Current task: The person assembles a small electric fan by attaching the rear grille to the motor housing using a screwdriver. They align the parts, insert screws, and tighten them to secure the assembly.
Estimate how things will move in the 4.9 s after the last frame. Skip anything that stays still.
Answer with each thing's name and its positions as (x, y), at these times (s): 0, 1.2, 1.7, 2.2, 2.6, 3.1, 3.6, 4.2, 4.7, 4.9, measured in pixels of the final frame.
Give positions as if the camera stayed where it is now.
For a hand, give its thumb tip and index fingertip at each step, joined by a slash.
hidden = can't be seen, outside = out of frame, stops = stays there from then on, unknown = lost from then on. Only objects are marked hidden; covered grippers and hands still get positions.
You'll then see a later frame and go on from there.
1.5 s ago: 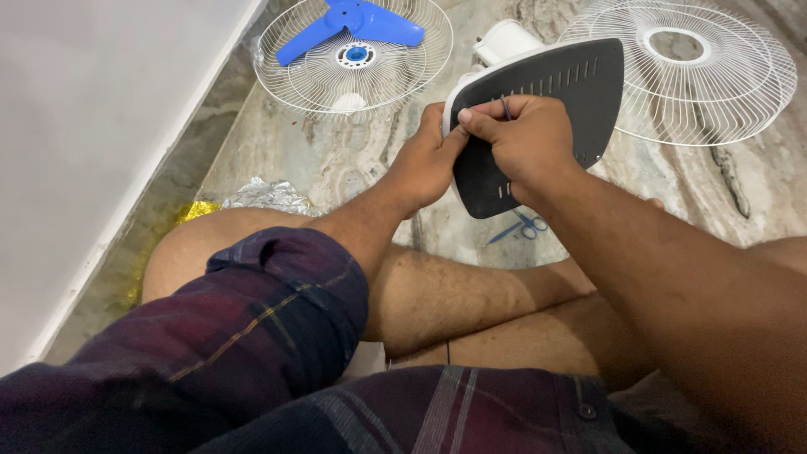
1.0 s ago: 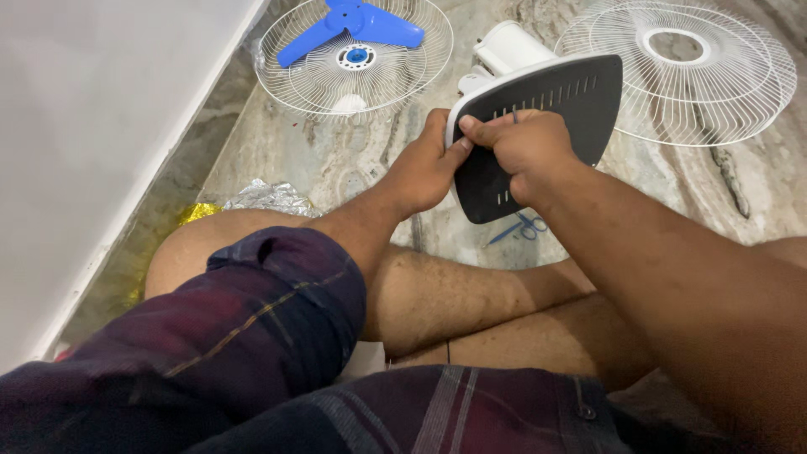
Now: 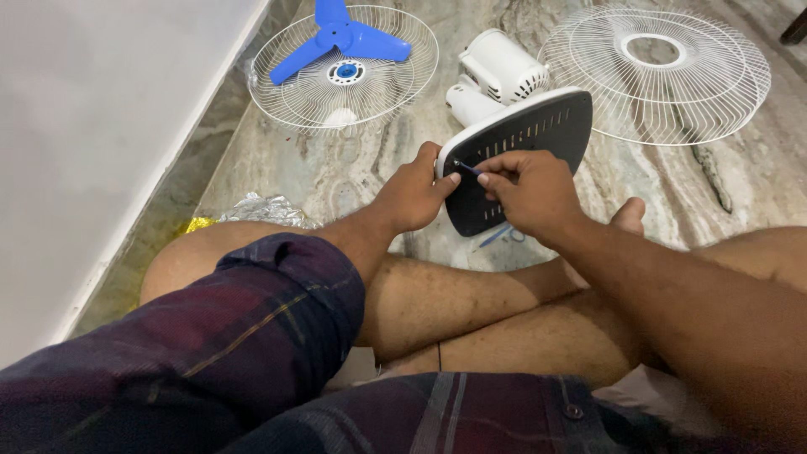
right hand: (483, 178)/(480, 171) (474, 185)/(471, 190) (486, 176)/(484, 166) (486, 173)/(486, 165) (487, 168)/(482, 162) (475, 174)/(469, 178) (490, 176)/(490, 168) (492, 175)/(493, 169) (486, 175)/(479, 191) (470, 183)/(474, 182)

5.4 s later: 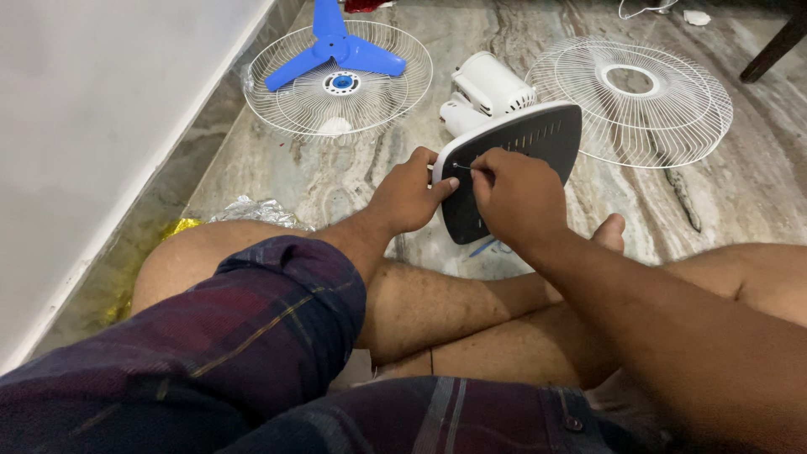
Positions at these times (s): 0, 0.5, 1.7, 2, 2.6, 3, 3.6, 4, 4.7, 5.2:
right hand: (475, 171)/(478, 167) (479, 172)/(479, 166) (479, 169)/(476, 164) (478, 166)/(480, 165) (460, 173)/(464, 178) (477, 165)/(478, 158) (474, 166)/(475, 162) (475, 167)/(477, 164) stops

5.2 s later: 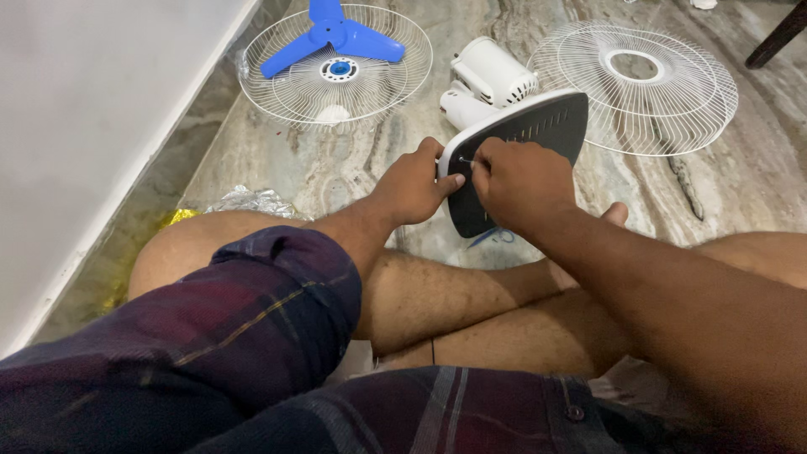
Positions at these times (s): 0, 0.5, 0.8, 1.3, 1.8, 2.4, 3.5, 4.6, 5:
white fan body with motor and black-bottomed base: (506, 127) (510, 125) (506, 125) (506, 124) (507, 123) (509, 123) (472, 127) (450, 126) (457, 126)
small blue screwdriver: (469, 161) (467, 169) (480, 174) (469, 159) (470, 157) (469, 156) hidden hidden hidden
left hand: (458, 181)/(438, 157) (458, 181)/(437, 153) (457, 177)/(438, 151) (459, 176)/(437, 150) (459, 176)/(439, 149) (460, 175)/(440, 152) (404, 156)/(387, 137) (383, 129)/(349, 118) (408, 177)/(384, 173)
right hand: (478, 165)/(485, 165) (465, 168)/(480, 177) (479, 165)/(479, 175) (481, 168)/(482, 165) (482, 168)/(479, 161) (477, 161)/(479, 162) (548, 192)/(549, 197) (497, 244)/(511, 232) (499, 236)/(512, 234)

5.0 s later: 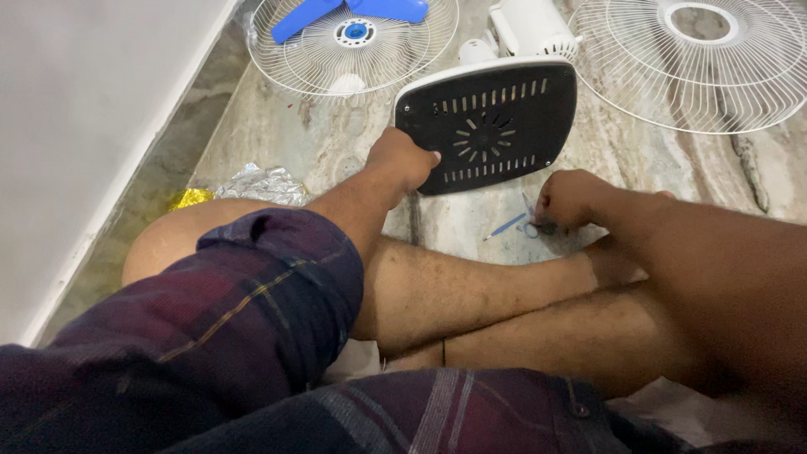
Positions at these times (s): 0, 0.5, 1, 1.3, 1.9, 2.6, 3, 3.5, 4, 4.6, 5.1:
white fan body with motor and black-bottomed base: (494, 103) (550, 102) (591, 105) (594, 90) (635, 105) (652, 97) (651, 97) (679, 102) (680, 120) (665, 132) (679, 101)
left hand: (439, 158)/(415, 153) (479, 171)/(469, 159) (513, 192)/(512, 166) (456, 149)/(440, 144) (433, 144)/(406, 158) (295, 118)/(303, 128) (312, 48)/(314, 59) (448, 106)/(428, 86) (443, 107)/(429, 151) (469, 78)/(491, 121) (492, 101)/(438, 63)
right hand: (532, 222)/(546, 220) (546, 108)/(534, 166) (584, 133)/(586, 135) (661, 114)/(679, 106) (767, 122)/(771, 108) (519, 163)/(550, 68) (587, 159)/(572, 99) (590, 174)/(567, 114) (610, 181)/(565, 134) (598, 167)/(584, 111) (595, 135)/(593, 93)

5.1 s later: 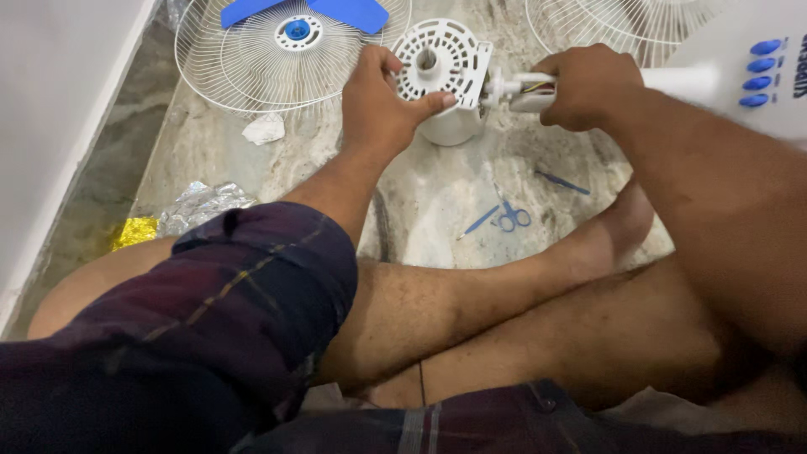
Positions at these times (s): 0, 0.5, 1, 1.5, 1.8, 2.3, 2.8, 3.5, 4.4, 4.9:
white fan body with motor and black-bottomed base: (612, 86) (608, 92) (593, 101) (607, 114) (601, 117) (611, 113) (611, 113) (611, 107) (591, 101) (575, 93)
small bolt with white knob: hidden hidden hidden hidden hidden (410, 198) (486, 176) hidden (580, 142) (559, 146)
left hand: (447, 103)/(393, 72) (440, 139)/(385, 49) (448, 139)/(379, 54) (377, 179)/(335, 164) (345, 188)/(326, 188) (422, 189)/(421, 195) (480, 174)/(484, 176) (400, 63)/(414, 122) (395, 97)/(427, 110) (412, 114)/(374, 91)
right hand: (548, 124)/(541, 87) (550, 135)/(530, 92) (515, 146)/(511, 102) (522, 159)/(518, 108) (543, 130)/(552, 109) (513, 159)/(519, 163) (499, 181)/(490, 184) (610, 63)/(597, 113) (577, 91)/(562, 119) (540, 96)/(537, 140)

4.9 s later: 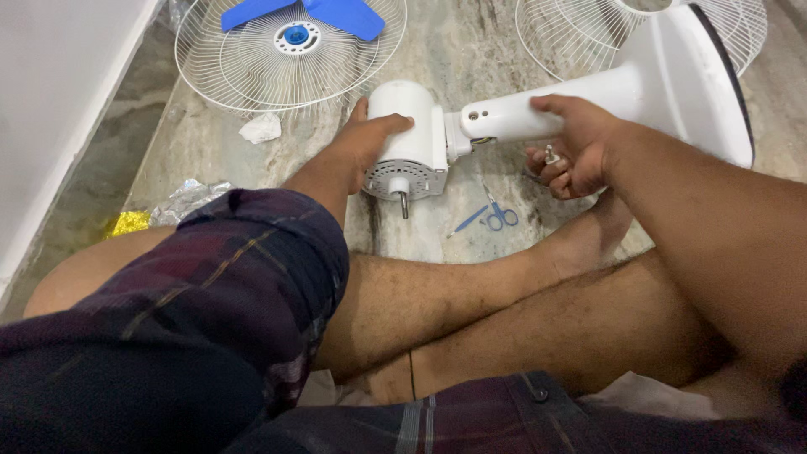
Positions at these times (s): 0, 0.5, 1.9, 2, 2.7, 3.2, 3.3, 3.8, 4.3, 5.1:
white fan body with motor and black-bottomed base: (567, 105) (573, 109) (584, 111) (577, 112) (574, 114) (573, 111) (573, 109) (572, 109) (572, 108) (575, 115)
small bolt with white knob: (551, 156) (528, 94) (503, 113) (499, 118) (506, 120) (494, 123) (497, 123) (490, 125) (494, 119) (497, 126)
left hand: (408, 121)/(370, 98) (424, 131)/(363, 118) (428, 136)/(371, 120) (424, 134)/(373, 122) (433, 157)/(373, 124) stops
right hand: (533, 107)/(530, 150) (526, 101)/(518, 86) (500, 113)/(515, 118) (504, 121)/(521, 131) (512, 136)/(497, 96) (495, 147)/(513, 140) (504, 139)/(511, 104) (492, 138)/(529, 136) (487, 154)/(510, 128) (498, 138)/(508, 120)

